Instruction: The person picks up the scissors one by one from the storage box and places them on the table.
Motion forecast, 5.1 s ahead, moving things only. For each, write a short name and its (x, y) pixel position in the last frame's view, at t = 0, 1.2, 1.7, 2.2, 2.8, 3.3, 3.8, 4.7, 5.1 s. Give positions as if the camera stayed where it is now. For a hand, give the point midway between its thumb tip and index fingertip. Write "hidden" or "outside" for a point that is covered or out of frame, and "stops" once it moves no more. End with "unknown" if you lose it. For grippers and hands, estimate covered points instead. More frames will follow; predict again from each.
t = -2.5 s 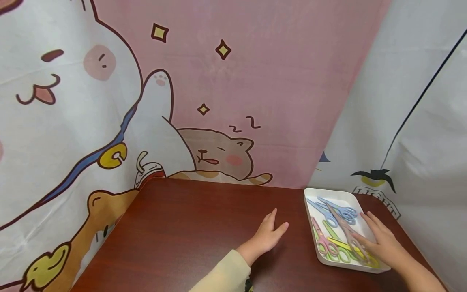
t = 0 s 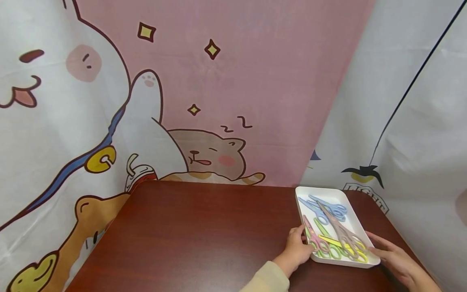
white rectangular storage tray: (335, 225) (325, 225) (317, 224) (311, 224) (302, 222) (295, 222) (287, 221) (271, 220) (265, 220)
left hand: (315, 238) (306, 236) (298, 236) (292, 235) (282, 234) (274, 233) (265, 232) (249, 231) (244, 231)
right hand: (371, 240) (360, 239) (352, 239) (346, 236) (336, 235) (330, 234) (320, 234) (303, 233) (297, 232)

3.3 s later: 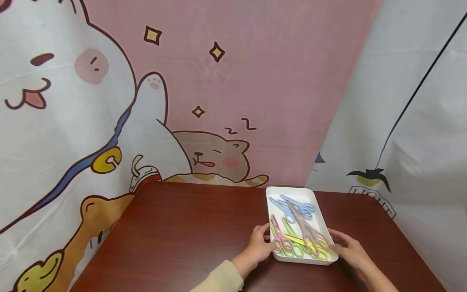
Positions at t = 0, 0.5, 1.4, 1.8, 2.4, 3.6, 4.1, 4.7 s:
white rectangular storage tray: (299, 225) (290, 224) (274, 223) (269, 223) (263, 222) (258, 221) stops
left hand: (278, 235) (268, 235) (252, 234) (247, 233) (241, 232) (237, 231) (235, 232) (242, 228)
right hand: (335, 238) (324, 238) (307, 236) (301, 235) (295, 235) (289, 235) stops

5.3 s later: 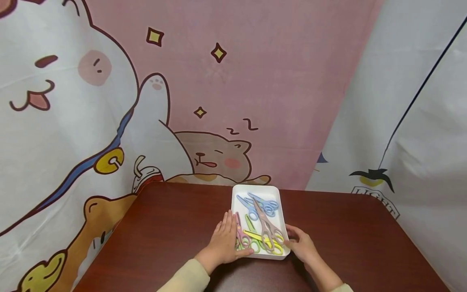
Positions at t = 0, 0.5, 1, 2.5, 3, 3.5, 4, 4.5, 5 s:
large pale pink scissors: (266, 225) (266, 225) (266, 225) (264, 220) (259, 220) (260, 216) (260, 212) (265, 208) (270, 205)
right hand: (290, 235) (287, 231) (273, 228) (269, 238) (268, 239) (269, 232) (269, 228) (272, 222) (278, 218)

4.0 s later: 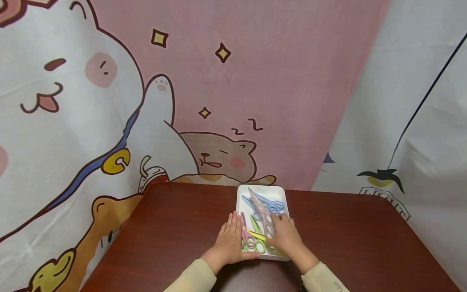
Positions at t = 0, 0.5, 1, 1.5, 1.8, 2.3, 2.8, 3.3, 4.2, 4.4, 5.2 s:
large pale pink scissors: (264, 214) (268, 209) (275, 206) (285, 204) (292, 205) (298, 204) (302, 206) (306, 208) stops
right hand: (274, 229) (277, 223) (283, 219) (294, 219) (300, 219) (307, 220) (312, 221) stops

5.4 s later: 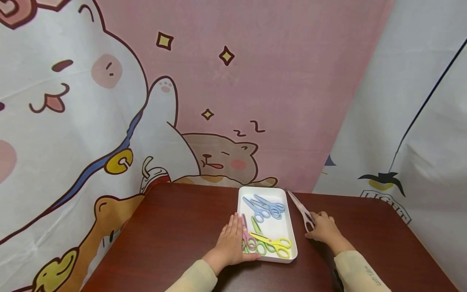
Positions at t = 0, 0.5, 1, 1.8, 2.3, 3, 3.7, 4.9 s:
right hand: (315, 225) (315, 225) (315, 226) (314, 226) (310, 219) (291, 218) (276, 238) (281, 247)

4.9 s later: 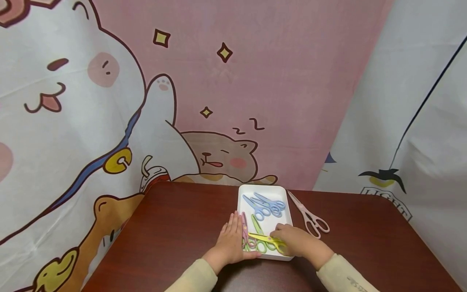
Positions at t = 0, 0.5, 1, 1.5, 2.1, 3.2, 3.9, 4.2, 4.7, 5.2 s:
yellow scissors: (271, 240) (268, 228) (270, 219) (274, 214) (280, 213) (300, 209) (315, 210) (319, 210) (326, 210) (332, 212)
right hand: (281, 245) (280, 236) (279, 228) (282, 223) (287, 220) (306, 216) (322, 218) (327, 219) (335, 220) (340, 221)

